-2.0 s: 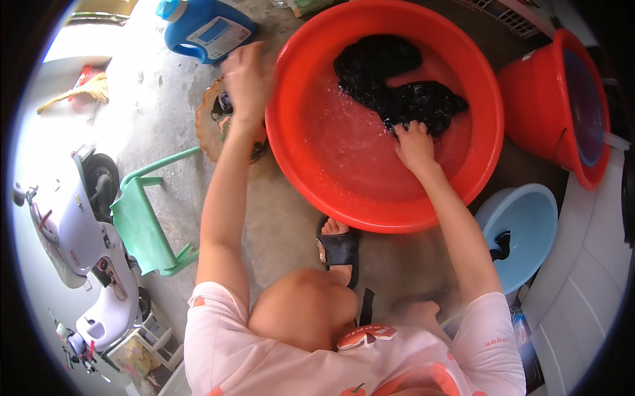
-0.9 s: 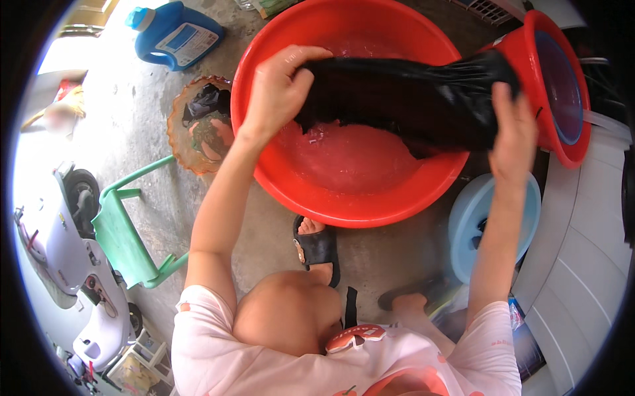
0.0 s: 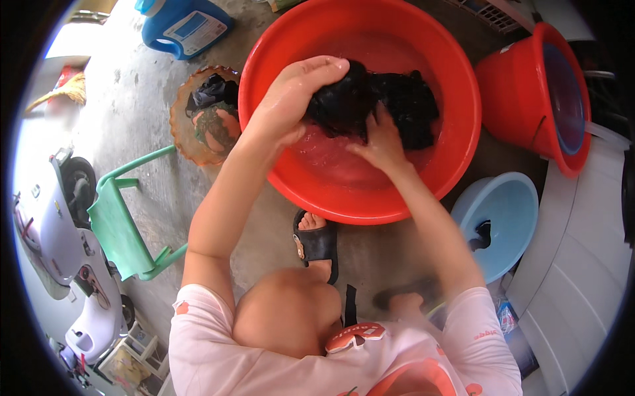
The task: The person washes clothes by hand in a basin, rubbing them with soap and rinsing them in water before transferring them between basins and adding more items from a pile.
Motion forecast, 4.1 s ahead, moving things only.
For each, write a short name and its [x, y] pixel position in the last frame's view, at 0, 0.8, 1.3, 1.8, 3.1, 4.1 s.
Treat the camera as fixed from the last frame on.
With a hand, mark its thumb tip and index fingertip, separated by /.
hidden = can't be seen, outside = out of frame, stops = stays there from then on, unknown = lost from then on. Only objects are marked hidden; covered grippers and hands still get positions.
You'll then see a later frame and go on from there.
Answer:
wet black garment: [372, 102] [367, 89] [375, 92] [367, 109] [372, 93] [373, 88]
left hand: [342, 60]/[354, 69] [332, 95]/[338, 78] [326, 99]/[334, 86] [267, 111]/[290, 83] [304, 82]/[318, 72] [356, 91]/[362, 75]
right hand: [352, 140]/[367, 105] [382, 107]/[390, 92] [395, 113]/[400, 99] [445, 131]/[436, 114] [422, 83]/[422, 77] [394, 89]/[400, 71]

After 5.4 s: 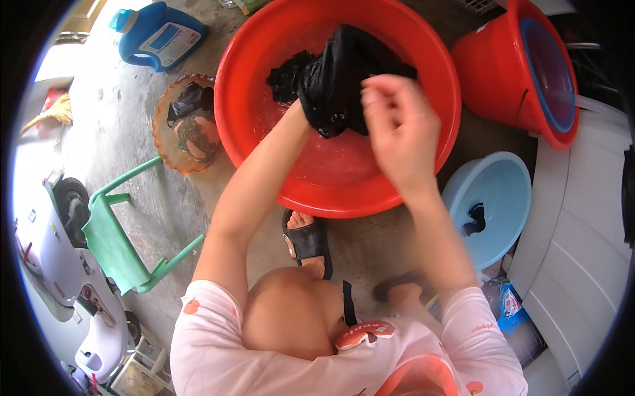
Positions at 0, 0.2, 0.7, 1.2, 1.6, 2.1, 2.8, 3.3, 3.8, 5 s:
wet black garment: [342, 79] [351, 86] [356, 93] [341, 93] [340, 88] [338, 61] [342, 89] [347, 97] [353, 83] [341, 117]
left hand: [371, 79]/[375, 58] [375, 98]/[399, 75] [316, 90]/[319, 81] [305, 80]/[316, 60] [274, 71]/[284, 55] [165, 85]/[199, 43] [304, 105]/[299, 73] [324, 104]/[330, 92] [299, 69]/[277, 53] [283, 109]/[290, 107]
right hand: [365, 98]/[368, 86] [389, 78]/[376, 68] [398, 91]/[408, 81] [354, 79]/[370, 57] [407, 74]/[394, 68] [503, 75]/[496, 39] [379, 111]/[383, 72] [371, 99]/[358, 99] [418, 98]/[416, 91] [404, 100]/[405, 97]

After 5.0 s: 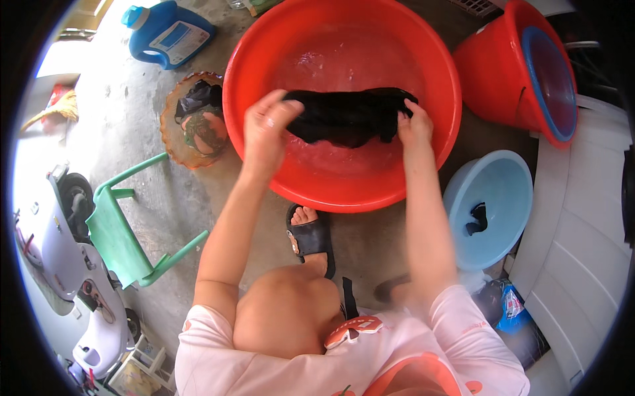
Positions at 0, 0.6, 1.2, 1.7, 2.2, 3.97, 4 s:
wet black garment: [347, 115] [352, 92] [343, 109] [382, 70] [332, 72] [348, 91] [349, 94]
left hand: [294, 104]/[300, 102] [251, 74]/[258, 73] [312, 89]/[319, 67] [289, 75]/[296, 35] [222, 78]/[245, 52] [303, 84]/[320, 59] [310, 87]/[324, 65]
right hand: [407, 101]/[409, 99] [437, 67]/[445, 61] [364, 89]/[372, 71] [424, 47]/[425, 40] [437, 47]/[425, 41] [399, 98]/[405, 74] [393, 99]/[401, 76]

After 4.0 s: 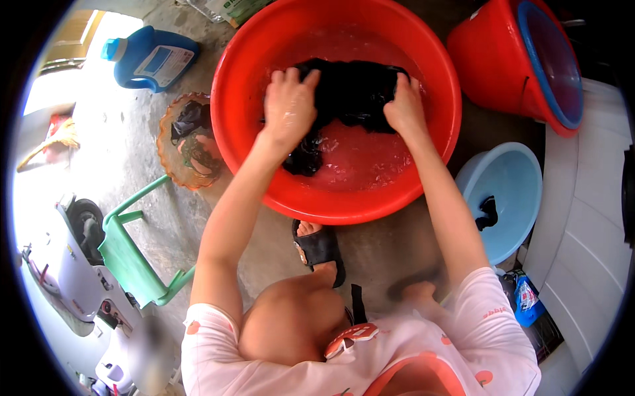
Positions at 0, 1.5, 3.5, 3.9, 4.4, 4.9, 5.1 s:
wet black garment: [345, 99] [313, 72] [342, 24] [347, 93] [350, 114] [345, 120] [359, 100]

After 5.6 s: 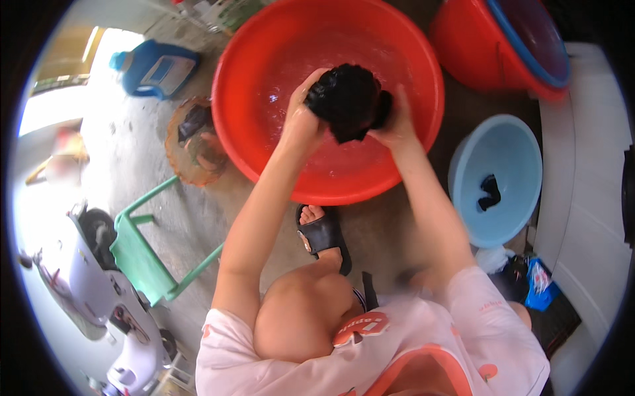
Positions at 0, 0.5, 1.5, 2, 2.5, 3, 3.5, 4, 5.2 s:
wet black garment: [347, 101] [324, 113] [334, 118] [177, 134] [188, 131] stops
left hand: [327, 84]/[337, 73] [302, 122]/[310, 106] [328, 98]/[320, 98] [151, 145]/[154, 143] [270, 96]/[260, 75] [369, 96]/[358, 77] [371, 104]/[357, 83] [367, 109]/[352, 86] [349, 113]/[346, 85]
right hand: [397, 85]/[371, 87] [316, 128]/[324, 103] [343, 85]/[327, 88] [252, 129]/[250, 119] [370, 128]/[363, 121] unknown

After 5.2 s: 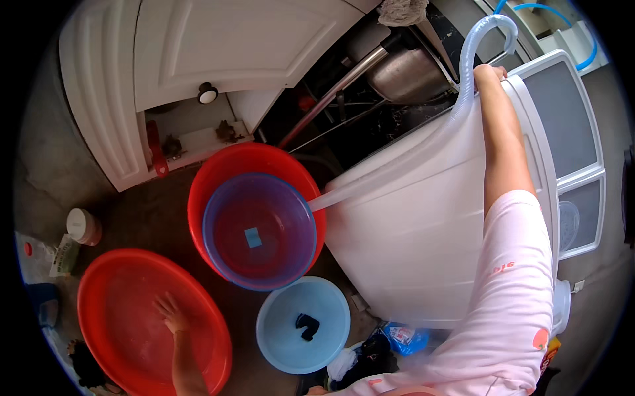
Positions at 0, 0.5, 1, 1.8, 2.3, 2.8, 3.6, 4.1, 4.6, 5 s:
small black sock: [308, 326] [308, 326] [308, 326] [308, 326] [308, 326] [308, 326] [308, 324] [283, 332] hidden hidden
black garment with gold print: [375, 354] [375, 354] [375, 354] [375, 354] [375, 354] [368, 368] [399, 367] [340, 332] [314, 336] [317, 335]
left hand: [177, 313]/[165, 293] [181, 313]/[167, 292] [184, 314]/[170, 293] [155, 296]/[149, 277] [171, 297]/[158, 290] [298, 326]/[308, 315] [304, 308]/[308, 305] [298, 324]/[295, 315] [334, 362]/[355, 354] [346, 371]/[351, 370]
right hand: [475, 92]/[481, 84] [485, 90]/[488, 91] [476, 75]/[483, 76] [378, 347]/[370, 327] [386, 374]/[402, 355] [383, 383]/[393, 375] [348, 393]/[350, 387] [374, 335]/[377, 320] [375, 372]/[395, 357] [382, 385]/[386, 377]

